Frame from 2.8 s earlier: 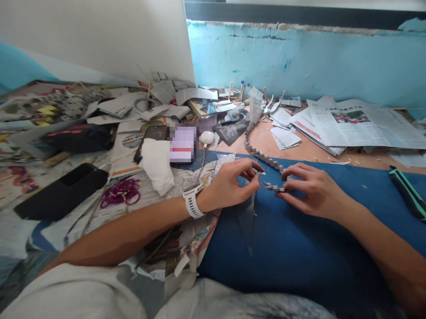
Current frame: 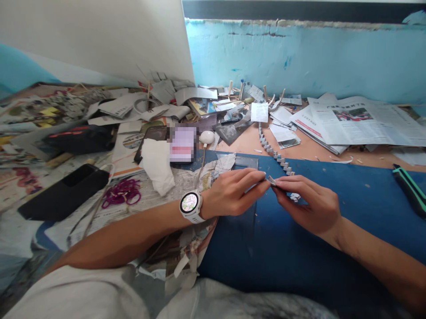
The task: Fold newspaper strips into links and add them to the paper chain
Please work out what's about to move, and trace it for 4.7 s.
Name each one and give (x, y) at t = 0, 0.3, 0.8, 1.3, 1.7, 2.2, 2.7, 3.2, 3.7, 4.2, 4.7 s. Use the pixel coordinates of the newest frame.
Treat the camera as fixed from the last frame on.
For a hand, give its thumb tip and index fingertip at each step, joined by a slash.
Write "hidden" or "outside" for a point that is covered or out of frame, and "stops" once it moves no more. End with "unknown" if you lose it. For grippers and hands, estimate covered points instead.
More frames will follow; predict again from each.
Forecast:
small folded paper link: (270, 179) (268, 183) (269, 178) (273, 178) (267, 185) (273, 179) (271, 187) (271, 194) (269, 196) (270, 190) (274, 181)
left hand: (263, 189)/(269, 186) (265, 188)/(266, 185) (268, 184)/(267, 180) (273, 183)/(272, 179) (269, 187)/(266, 184) (263, 190)/(270, 182) (262, 193)/(268, 193) (262, 197)/(267, 196) (264, 196)/(263, 194) (264, 193)/(265, 192) (272, 182)/(275, 182)
right hand: (280, 193)/(274, 187) (277, 195)/(271, 189) (282, 188)/(276, 183) (283, 192)/(279, 188) (280, 202)/(272, 197) (283, 192)/(279, 188) (279, 197)/(276, 194) (278, 202)/(273, 199) (277, 206)/(269, 201) (279, 200)/(272, 194) (285, 195)/(283, 190)

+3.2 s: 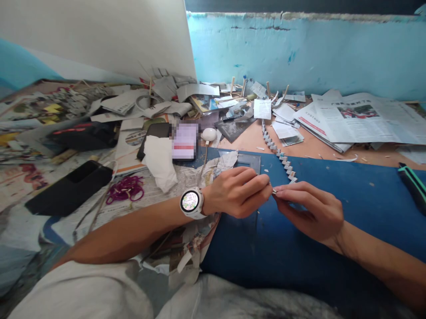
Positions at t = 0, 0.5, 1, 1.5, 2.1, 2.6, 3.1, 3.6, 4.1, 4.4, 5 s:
zigzag paper chain: (286, 164) (286, 164) (285, 164) (284, 160) (285, 162) (285, 162) (283, 159) (281, 155) (281, 154) (281, 155) (284, 158)
small folded paper link: (274, 191) (272, 193) (273, 188) (278, 179) (274, 182) (273, 184) (264, 172) (272, 177) (273, 177) (272, 180) (269, 179)
left hand: (265, 195)/(270, 193) (267, 193)/(265, 191) (267, 190)/(268, 190) (276, 179)/(278, 180) (278, 182)/(276, 180) (278, 183)/(267, 184) (271, 173)/(270, 164) (276, 180)/(275, 173) (275, 183)/(275, 170) (275, 178)/(275, 174) (272, 178)/(271, 166)
right hand: (281, 200)/(276, 197) (279, 203)/(272, 198) (282, 198)/(276, 192) (289, 193)/(286, 187) (286, 205)/(276, 201) (281, 193)/(275, 184) (287, 183)/(284, 174) (286, 176)/(288, 166) (288, 171)/(287, 162) (292, 168)/(289, 161) (288, 184)/(285, 179)

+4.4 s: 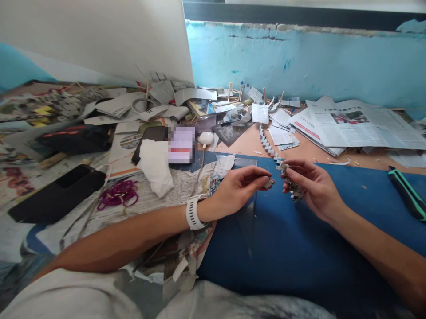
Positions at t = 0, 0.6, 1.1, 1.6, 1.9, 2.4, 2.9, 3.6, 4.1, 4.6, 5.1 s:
zigzag paper chain: (278, 159) (280, 163) (282, 163) (282, 162) (282, 162) (282, 163) (283, 164) (284, 167) (284, 167) (281, 163) (281, 164)
small folded paper link: (269, 184) (266, 183) (268, 181) (271, 180) (271, 179) (273, 182) (275, 185) (278, 189) (277, 186) (274, 180) (278, 187)
left hand: (271, 182)/(272, 178) (269, 182)/(267, 170) (268, 180)/(274, 178) (270, 182)/(274, 176) (270, 185)/(271, 173) (271, 188)/(276, 180) (270, 190)/(280, 182) (269, 192)/(279, 188) (269, 194)/(279, 189) (269, 189)/(272, 182) (271, 199)/(279, 190)
right hand: (288, 172)/(285, 165) (284, 188)/(281, 183) (287, 187)/(282, 181) (288, 187)/(282, 182) (287, 187)/(282, 182) (286, 190)/(283, 186) (286, 191)/(282, 187) (287, 195)/(283, 194) (288, 193)/(283, 190) (281, 192)/(281, 188) (283, 194)/(282, 192)

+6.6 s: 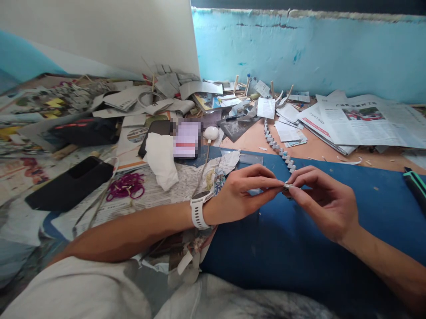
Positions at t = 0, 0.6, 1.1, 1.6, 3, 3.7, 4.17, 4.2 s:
small folded paper link: (286, 185) (283, 179) (281, 179) (282, 176) (284, 184) (284, 182) (278, 175) (278, 175)
left hand: (279, 192)/(289, 188) (279, 185)/(282, 178) (276, 183)/(276, 176) (276, 186)/(278, 182) (274, 198)/(287, 193) (277, 196)/(286, 190) (277, 188)/(274, 184) (278, 188)/(274, 183)
right hand: (293, 189)/(293, 192) (287, 193)/(285, 179) (286, 190)/(283, 173) (289, 186)/(291, 172) (285, 195)/(288, 193) (284, 190)/(287, 191) (287, 189)/(284, 182) (286, 188)/(284, 181)

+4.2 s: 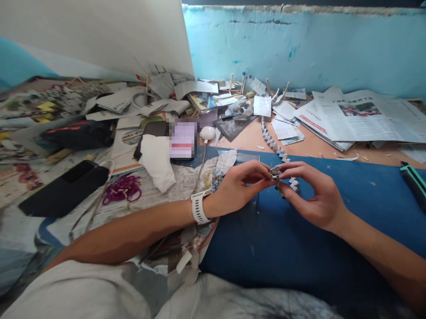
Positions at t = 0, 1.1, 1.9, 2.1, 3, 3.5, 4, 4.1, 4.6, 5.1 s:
small folded paper link: (275, 174) (279, 180) (277, 177) (277, 177) (278, 174) (277, 177) (278, 180) (277, 180) (278, 179) (276, 183)
left hand: (274, 187)/(271, 182) (279, 190)/(277, 186) (276, 182)/(275, 180) (277, 183)/(275, 179) (276, 182)/(275, 177) (273, 184)/(277, 172) (262, 188)/(279, 183) (260, 190)/(279, 185) (265, 191)/(279, 183) (274, 186)/(278, 181)
right hand: (284, 186)/(280, 180) (286, 181)/(285, 178) (282, 181)/(284, 175) (281, 182)/(282, 176) (282, 182)/(280, 173) (280, 187)/(280, 169) (281, 188)/(284, 177) (280, 188)/(284, 181) (281, 190)/(283, 182) (276, 189)/(281, 184)

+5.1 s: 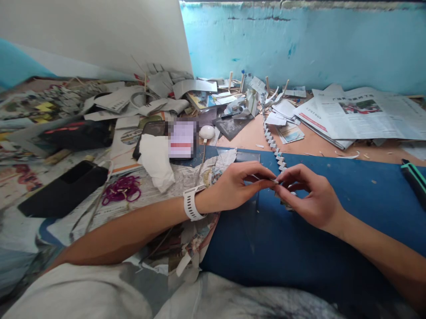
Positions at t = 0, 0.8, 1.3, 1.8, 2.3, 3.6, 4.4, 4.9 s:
zigzag paper chain: (280, 161) (282, 161) (282, 162) (282, 161) (281, 159) (290, 173) (272, 147) (272, 147)
flat newspaper strip: hidden hidden hidden hidden hidden hidden (286, 163) (272, 164)
left hand: (274, 185)/(279, 180) (276, 181)/(276, 179) (267, 188)/(276, 181) (266, 191)/(274, 184) (276, 183)/(273, 179) (273, 204)/(266, 200) (273, 174)/(271, 149) (266, 170)/(261, 162)
right hand: (276, 188)/(281, 183) (277, 189)/(285, 186) (282, 182)/(286, 177) (281, 185)/(279, 177) (279, 184)/(280, 176) (283, 139)/(278, 137) (285, 169)/(286, 154) (284, 171)/(284, 163)

